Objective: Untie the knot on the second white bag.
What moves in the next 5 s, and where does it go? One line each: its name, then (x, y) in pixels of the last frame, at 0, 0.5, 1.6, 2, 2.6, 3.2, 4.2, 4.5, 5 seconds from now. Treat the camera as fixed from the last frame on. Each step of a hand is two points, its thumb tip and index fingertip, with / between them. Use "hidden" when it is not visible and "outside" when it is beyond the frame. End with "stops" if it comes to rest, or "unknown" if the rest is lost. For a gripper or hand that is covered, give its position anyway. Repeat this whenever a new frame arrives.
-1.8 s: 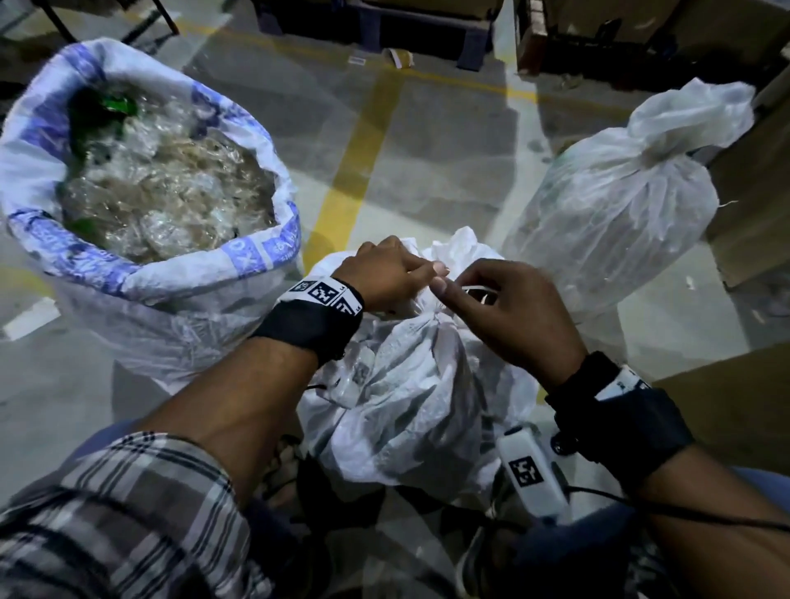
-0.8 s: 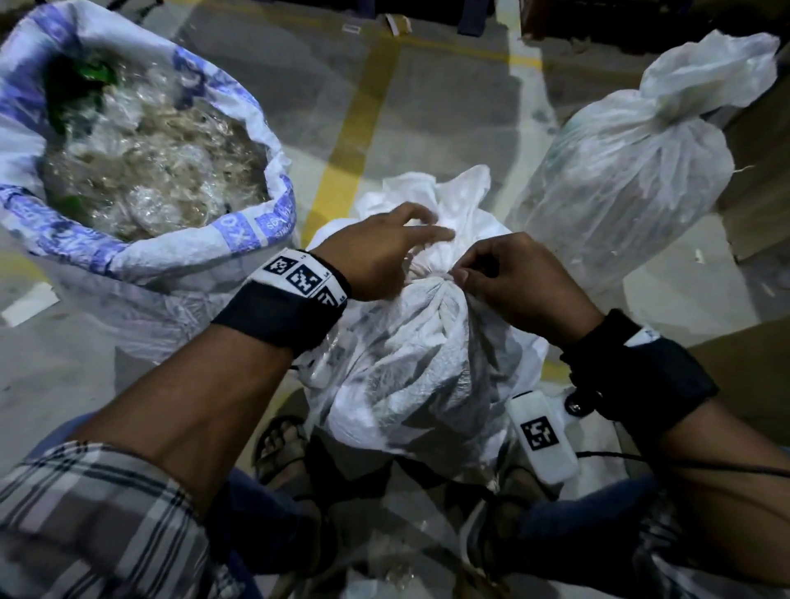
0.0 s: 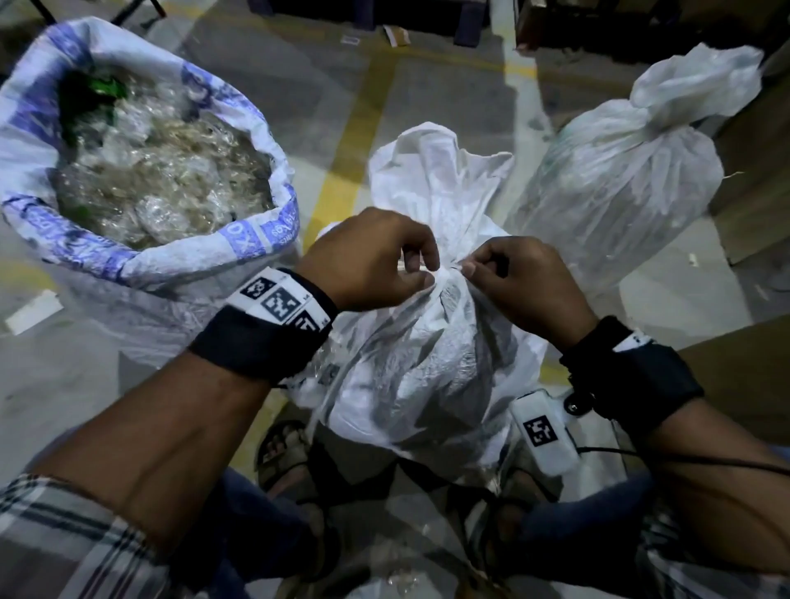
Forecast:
thin white tie string: (449, 268) (439, 270) (444, 268) (443, 276) (434, 279) (453, 264) (444, 275) (444, 277) (436, 275)
left hand: (430, 273)/(432, 263) (442, 278)/(451, 259) (436, 263)/(424, 263) (438, 270)/(421, 272) (435, 276)/(412, 274) (428, 263)/(434, 263) (438, 274)/(427, 275) (442, 279)/(427, 278) (434, 273)/(422, 274)
right hand: (465, 264)/(472, 275) (440, 270)/(452, 286) (453, 269)/(455, 274) (450, 277)/(447, 278) (441, 279)/(436, 282) (439, 255)/(464, 274) (452, 276)/(451, 279) (454, 276)/(450, 277) (442, 270)/(437, 272)

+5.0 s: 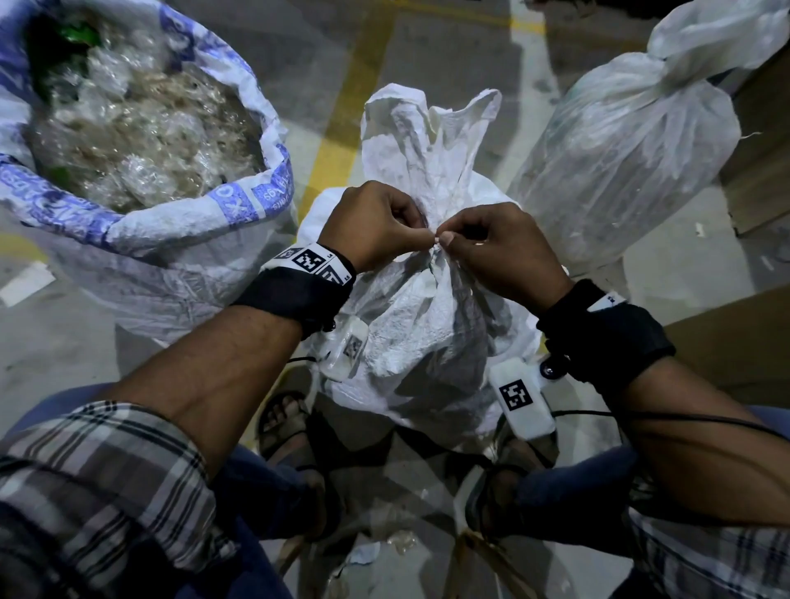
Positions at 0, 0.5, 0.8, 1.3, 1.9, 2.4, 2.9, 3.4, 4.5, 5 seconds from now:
white woven sack: (423, 294) (421, 292) (433, 290) (429, 298) (435, 301) (432, 301) (436, 300) (439, 298) (445, 289) (443, 288)
thin white tie string: (436, 240) (434, 222) (449, 230) (442, 242) (448, 249) (441, 245) (440, 253) (457, 252) (465, 235) (474, 225)
left hand: (433, 236)/(421, 238) (412, 229)/(406, 227) (439, 238)/(444, 233) (441, 251)/(452, 234) (451, 246)/(444, 247) (425, 246)/(431, 243) (434, 249)/(440, 246) (432, 241)/(443, 239) (456, 233)/(455, 233) (463, 224)/(450, 226)
right hand: (442, 234)/(437, 236) (446, 236)/(442, 220) (444, 210)/(475, 240) (447, 231)/(454, 247) (447, 241)/(462, 252) (451, 219)/(454, 245) (454, 243)/(474, 253) (470, 238)/(480, 252) (489, 228)/(494, 221) (485, 219)/(473, 220)

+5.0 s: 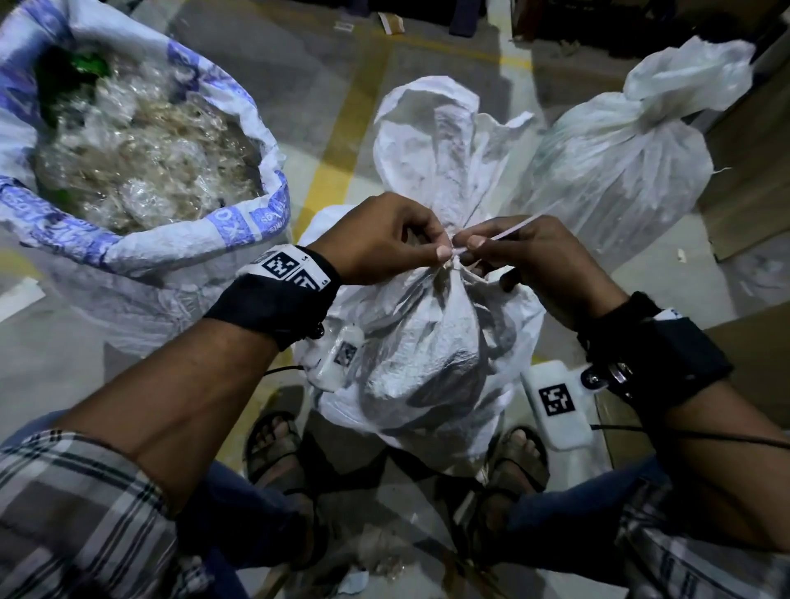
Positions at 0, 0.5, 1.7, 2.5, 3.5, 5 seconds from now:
white woven sack: (432, 311) (432, 315) (434, 314) (428, 313) (414, 316) (462, 302)
thin white tie string: (462, 252) (460, 259) (453, 260) (446, 259) (447, 217) (524, 209)
left hand: (452, 251)/(439, 253) (451, 264)/(443, 263) (428, 258)/(432, 260) (440, 255)/(437, 256) (458, 171)/(455, 173) (508, 235)/(497, 249)
right hand: (472, 246)/(461, 247) (461, 256)/(457, 259) (469, 250)/(478, 249) (459, 258)/(461, 250) (442, 266)/(434, 231) (527, 243)/(557, 249)

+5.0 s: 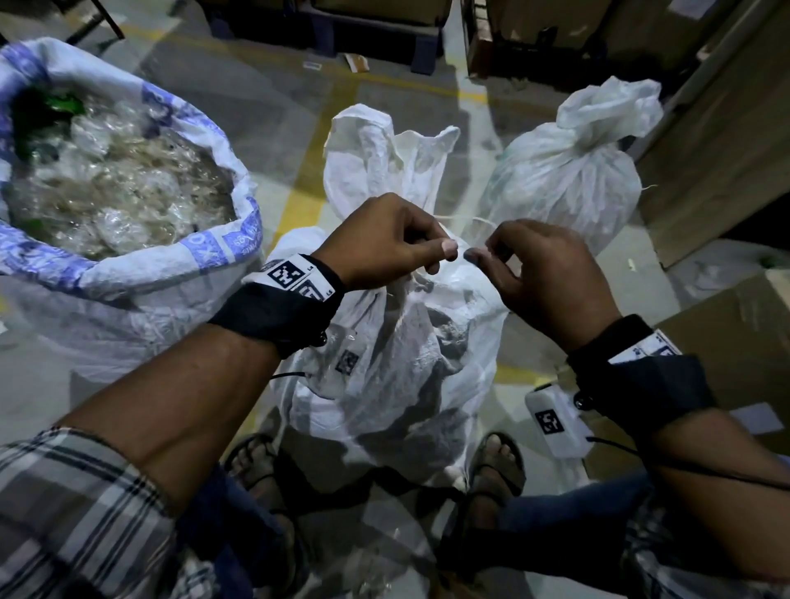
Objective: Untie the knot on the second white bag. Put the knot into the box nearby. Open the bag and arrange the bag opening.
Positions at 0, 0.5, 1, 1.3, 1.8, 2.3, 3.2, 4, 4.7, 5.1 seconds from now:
white woven sack: (401, 327) (401, 327) (401, 327) (401, 327) (401, 327) (401, 327) (401, 327) (377, 328) (425, 277) (397, 285)
thin white tie string: (467, 222) (724, 204) outside hidden hidden hidden hidden hidden hidden hidden
left hand: (454, 245)/(447, 258) (537, 233)/(537, 201) outside outside outside outside (482, 231)/(493, 196) (368, 275)/(356, 270) (326, 182)/(321, 205) (339, 170)/(324, 173)
right hand: (472, 251)/(498, 255) (719, 210)/(726, 198) outside outside outside outside (575, 205)/(575, 223) (397, 280)/(411, 269) (569, 238)/(560, 226) (418, 310)/(426, 245)

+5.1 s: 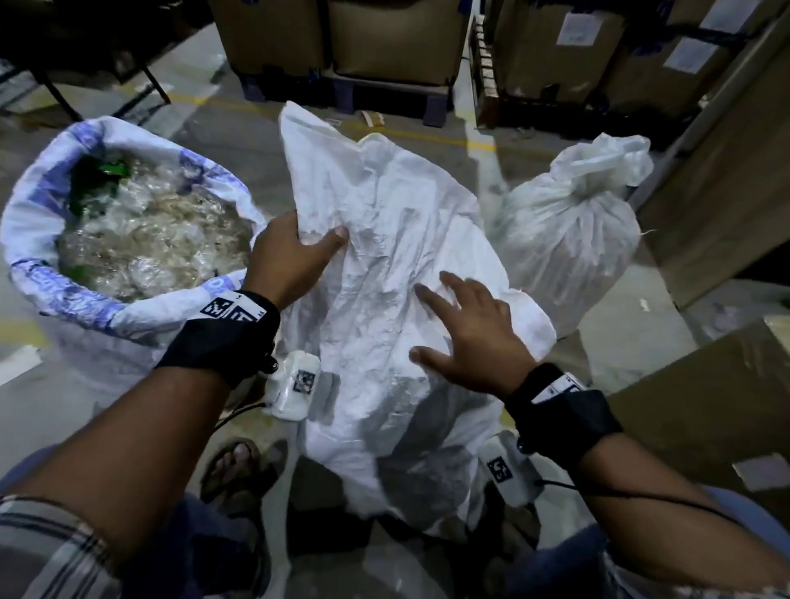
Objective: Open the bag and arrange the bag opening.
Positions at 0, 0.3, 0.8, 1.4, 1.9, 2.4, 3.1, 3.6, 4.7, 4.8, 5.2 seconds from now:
white woven sack: (395, 327) (392, 349) (388, 361) (388, 365) (385, 364) (389, 383) (393, 389) (391, 378) (383, 368) (392, 357) (386, 374)
left hand: (342, 226)/(330, 228) (279, 248)/(240, 205) (374, 363)/(356, 291) (367, 421)/(368, 319) (382, 274)/(384, 246) (452, 199)/(414, 219) (353, 205)/(361, 198) (347, 196)/(360, 192) (287, 236)/(336, 236) (298, 242)/(347, 242) (354, 239)/(375, 271)
right hand: (414, 352)/(423, 291) (451, 344)/(463, 306) (433, 372)/(448, 346) (439, 269)/(451, 238) (476, 265)/(475, 251) (539, 224)/(512, 209) (552, 261)/(575, 260) (506, 220)/(495, 163) (576, 269)/(584, 242) (603, 279)/(631, 238) (457, 312)/(455, 285)

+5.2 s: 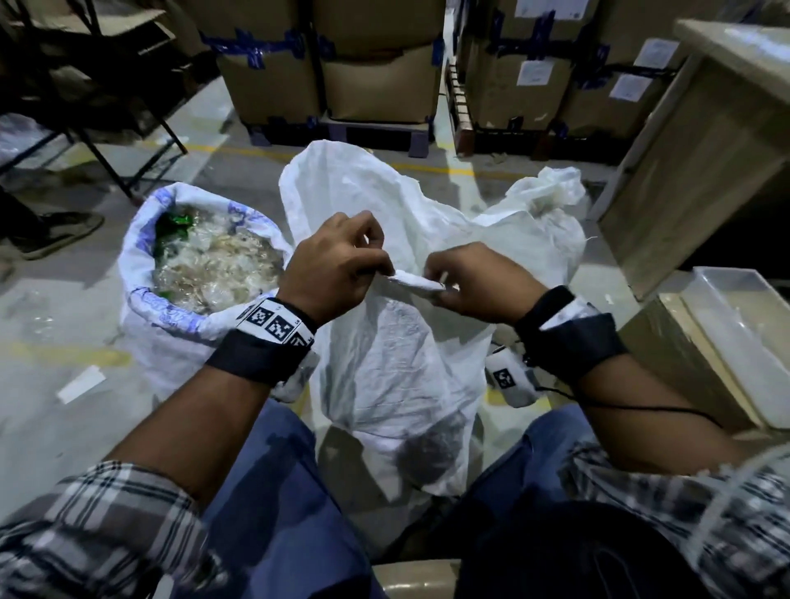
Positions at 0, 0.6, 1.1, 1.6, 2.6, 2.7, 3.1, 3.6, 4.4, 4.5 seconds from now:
white woven sack: (395, 333) (398, 341) (389, 342) (394, 347) (395, 345) (395, 347) (401, 348) (403, 341) (402, 361) (401, 360)
left hand: (373, 259)/(386, 275) (408, 303)/(410, 281) (332, 273)/(342, 274) (386, 284)/(397, 287) (312, 215)/(326, 216) (307, 217)/(322, 212) (347, 242)/(313, 266) (329, 259)/(347, 257) (416, 330)/(414, 326) (408, 330)/(406, 324)
right hand: (433, 295)/(431, 281) (457, 306)/(442, 296) (515, 340)/(533, 315) (409, 310)/(418, 299) (488, 337)/(471, 339) (483, 328)/(471, 335) (479, 323)/(463, 325) (462, 324)/(444, 329) (446, 328)/(443, 297) (444, 341)/(448, 303)

